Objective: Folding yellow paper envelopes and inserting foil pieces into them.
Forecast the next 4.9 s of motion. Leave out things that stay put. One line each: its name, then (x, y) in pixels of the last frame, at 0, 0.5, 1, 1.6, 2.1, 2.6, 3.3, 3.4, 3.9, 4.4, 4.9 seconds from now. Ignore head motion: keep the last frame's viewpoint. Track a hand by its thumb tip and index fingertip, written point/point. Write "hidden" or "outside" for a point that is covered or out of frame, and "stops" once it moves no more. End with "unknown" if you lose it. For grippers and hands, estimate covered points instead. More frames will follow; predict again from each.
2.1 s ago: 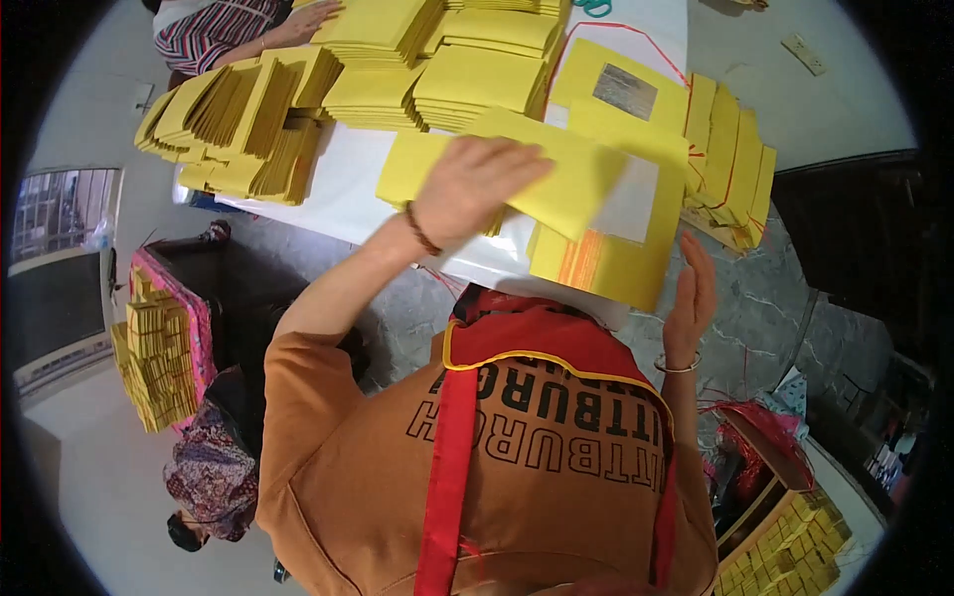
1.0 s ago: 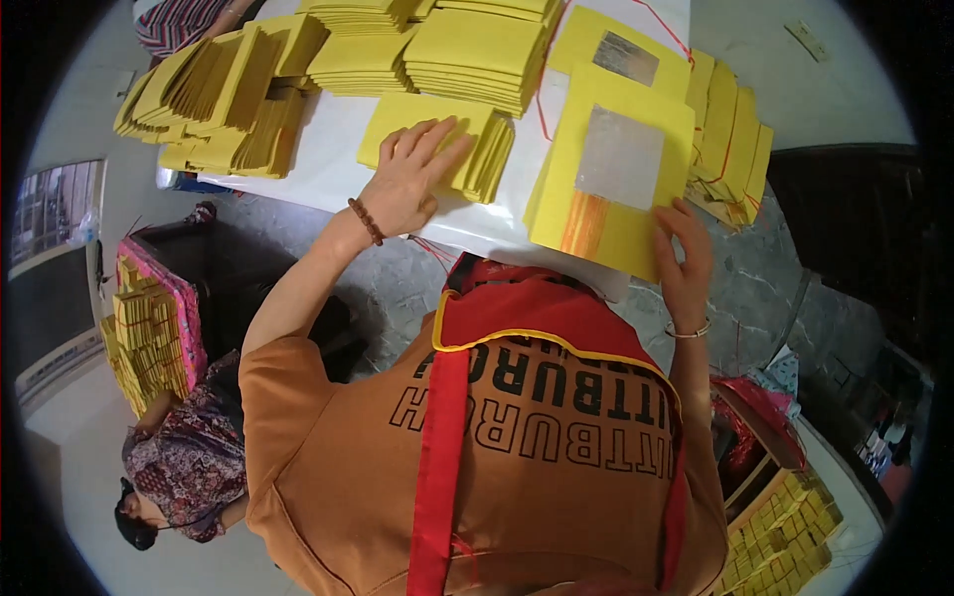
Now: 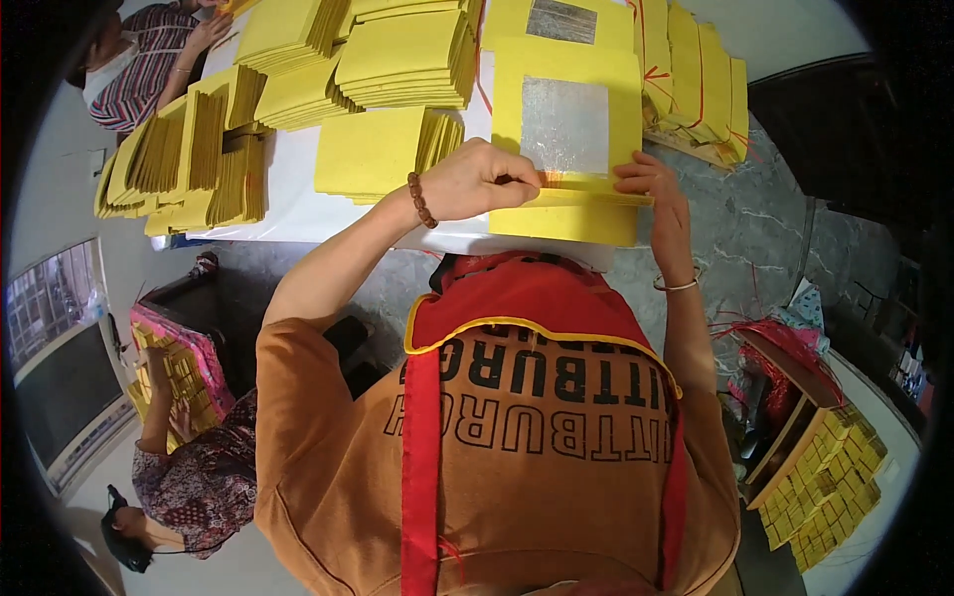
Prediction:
yellow foil-patched paper: (566, 134) (560, 128) (560, 139) (570, 133) (568, 130) (570, 130) (565, 137) (566, 137) (557, 107) (380, 158) hidden
left hand: (523, 195)/(529, 194) (521, 184)/(524, 188) (489, 174)/(522, 153) (521, 144)/(519, 139) (525, 128)/(525, 140) (575, 168)/(589, 117) (568, 196)/(581, 142) (564, 206)/(580, 154) (543, 157)/(563, 119) (377, 194)/(392, 157) (374, 163)/(357, 139)
right hand: (655, 177)/(620, 185) (632, 184)/(614, 180) (617, 195)/(620, 174) (619, 171)/(625, 141) (615, 169)/(625, 137) (613, 169)/(625, 136) (561, 231)/(582, 175) (563, 230)/(586, 173) (709, 171)/(689, 135) (569, 209)/(549, 166) (427, 174)/(448, 138)

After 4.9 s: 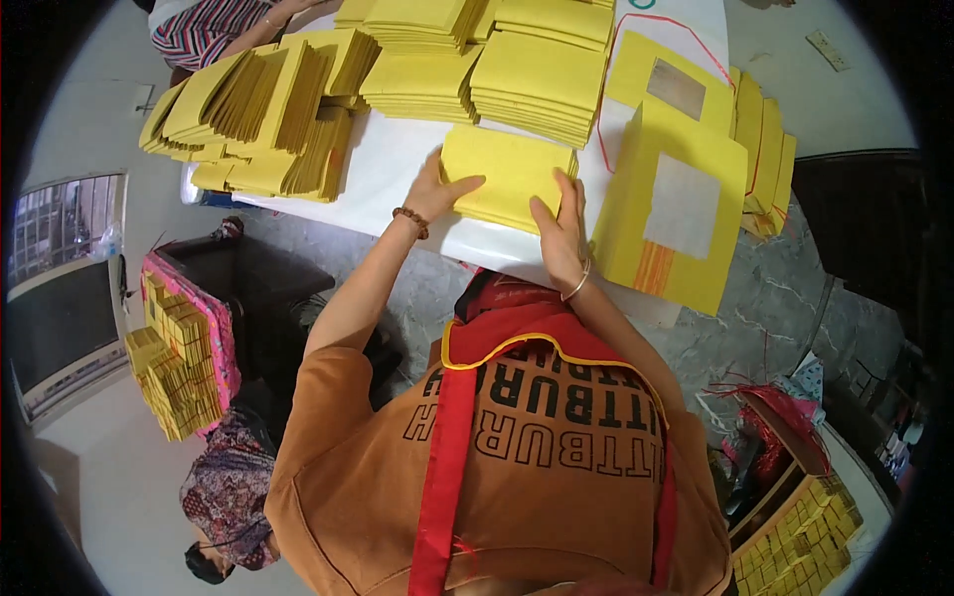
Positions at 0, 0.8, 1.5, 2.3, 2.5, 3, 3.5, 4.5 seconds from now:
stack of folded yellow papers: (508, 179) (515, 201) (501, 217) (498, 174) (476, 174) (508, 173) (513, 198) (539, 213)
left hand: (481, 178)/(464, 147) (486, 204)/(479, 166) (466, 258)/(453, 169) (493, 225)/(467, 165) (476, 225)/(446, 162) (500, 227)/(477, 162) (504, 207)/(466, 147) (493, 214)/(495, 184)
right hand: (533, 204)/(557, 173) (544, 236)/(591, 192) (516, 271)/(575, 195) (530, 220)/(545, 182) (579, 189)/(599, 152) (579, 173)/(557, 146) (537, 189)/(541, 161) (562, 186)/(528, 181)

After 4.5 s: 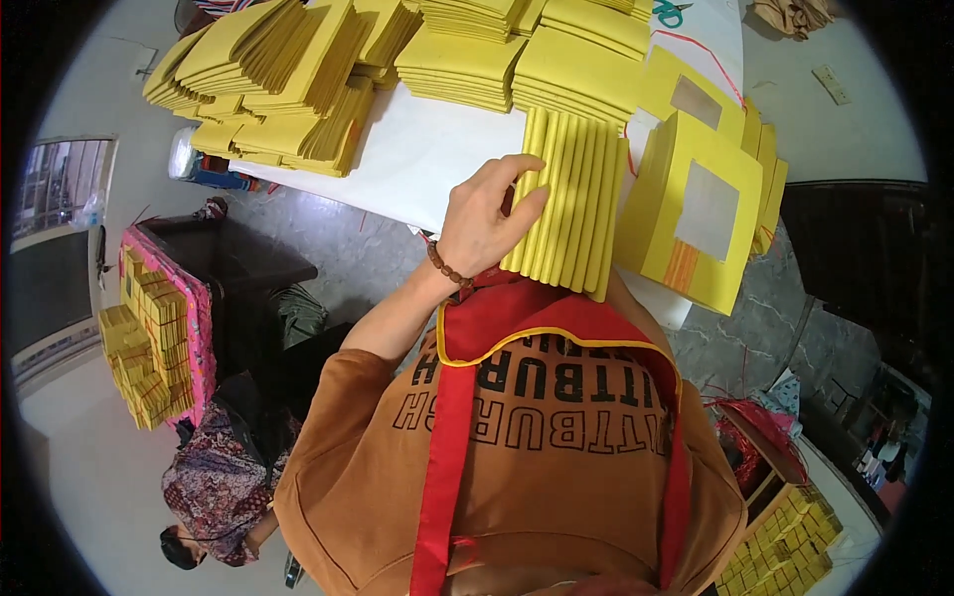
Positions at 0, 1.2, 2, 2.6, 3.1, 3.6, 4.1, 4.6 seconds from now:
stack of folded yellow papers: (566, 201) (556, 200) (548, 195) (551, 196) (541, 219) (609, 102) (593, 13) (587, 20)
left hand: (530, 194)/(534, 165) (528, 192)/(545, 171) (513, 262)/(497, 154) (520, 190)/(499, 101) (522, 261)/(509, 174) (578, 107)/(551, 54) outside/(578, 3) outside/(564, 2)
right hand: (580, 181)/(547, 173) (587, 164)/(543, 153) (534, 246)/(601, 166) (544, 238)/(586, 170) (538, 240)/(569, 187) (633, 82)/(635, 64) (613, 1)/(597, 10) (614, 7)/(597, 19)

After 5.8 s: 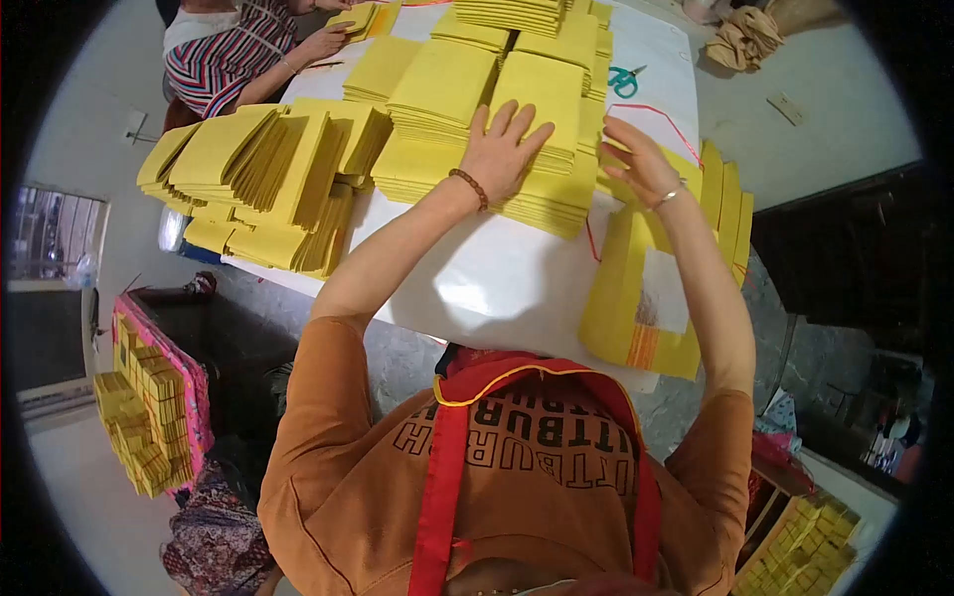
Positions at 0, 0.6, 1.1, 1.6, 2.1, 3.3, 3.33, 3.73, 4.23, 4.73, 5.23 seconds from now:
yellow foil-patched paper: hidden (642, 280) (633, 269) (640, 277) (660, 288) (660, 285) (660, 284) (664, 272) (664, 333) (659, 289) (662, 287)
left hand: (525, 158)/(551, 125) (572, 259)/(578, 248) (584, 269)/(589, 255) (585, 265)/(590, 255) (642, 342)/(654, 313) (629, 325)/(629, 325) (630, 324)/(629, 324) (626, 324)/(644, 301) (624, 335)/(625, 323) (619, 291)/(617, 290) (626, 280)/(615, 268)
right hand: (611, 122)/(602, 117) (713, 283)/(689, 266) (688, 295)/(672, 270) (715, 291)/(701, 262) (681, 326)/(679, 313) (712, 321)/(675, 313) (707, 322)/(676, 313) (680, 319)/(682, 298) (680, 364)/(676, 348) (690, 317)/(694, 293) (686, 309)/(687, 289)

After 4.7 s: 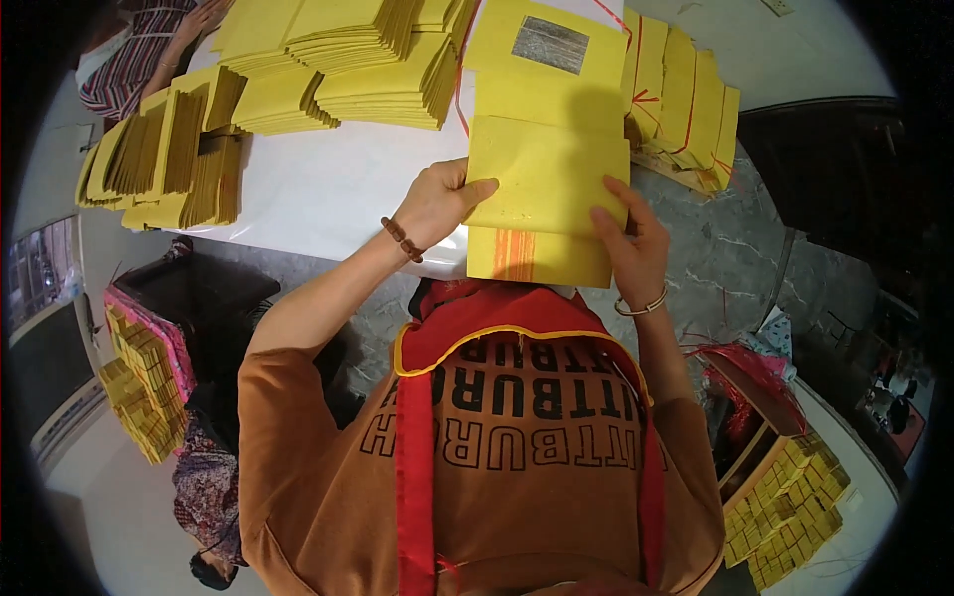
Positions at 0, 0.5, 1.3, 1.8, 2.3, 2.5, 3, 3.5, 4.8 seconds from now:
yellow foil-patched paper: (547, 179) (547, 175) (550, 178) (547, 184) (388, 184) (393, 185) (385, 186) stops
left hand: (493, 185)/(498, 184) (487, 171)/(477, 157) (557, 236)/(566, 172) (540, 203)/(564, 166) (391, 212)/(397, 177) (415, 216)/(403, 178) (432, 214)/(434, 191) (505, 257)/(509, 245) (488, 233)/(511, 196)
right hand: (596, 214)/(606, 182) (596, 204)/(601, 177) (552, 272)/(572, 226) (624, 236)/(622, 193) (608, 236)/(604, 199) (602, 235)/(596, 205) (580, 225)/(577, 207) (609, 213)/(588, 207) (596, 217)/(593, 195)

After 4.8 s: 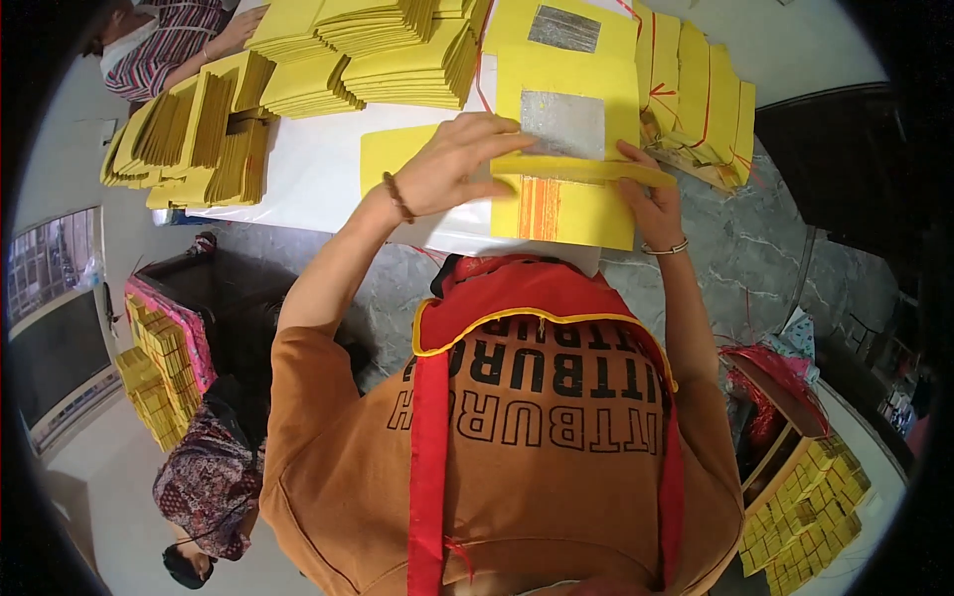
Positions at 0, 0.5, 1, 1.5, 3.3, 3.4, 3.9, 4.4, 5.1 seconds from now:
yellow foil-patched paper: (566, 128) (581, 173) (570, 144) (569, 144) (413, 164) (416, 163) (420, 161) (408, 159) (408, 159)
left hand: (509, 196)/(530, 160) (504, 183)/(507, 179) (517, 148)/(503, 166) (510, 152)/(498, 134) (414, 191)/(430, 153) (418, 195)/(434, 156) (452, 192)/(431, 148) (479, 181)/(476, 143) (522, 211)/(521, 208)
right hand: (615, 187)/(611, 165) (611, 224)/(609, 202) (613, 171)/(626, 141) (612, 164)/(628, 137) (649, 208)/(644, 174) (645, 210)/(639, 180) (633, 211)/(629, 189) (601, 214)/(601, 192) (636, 189)/(609, 191)

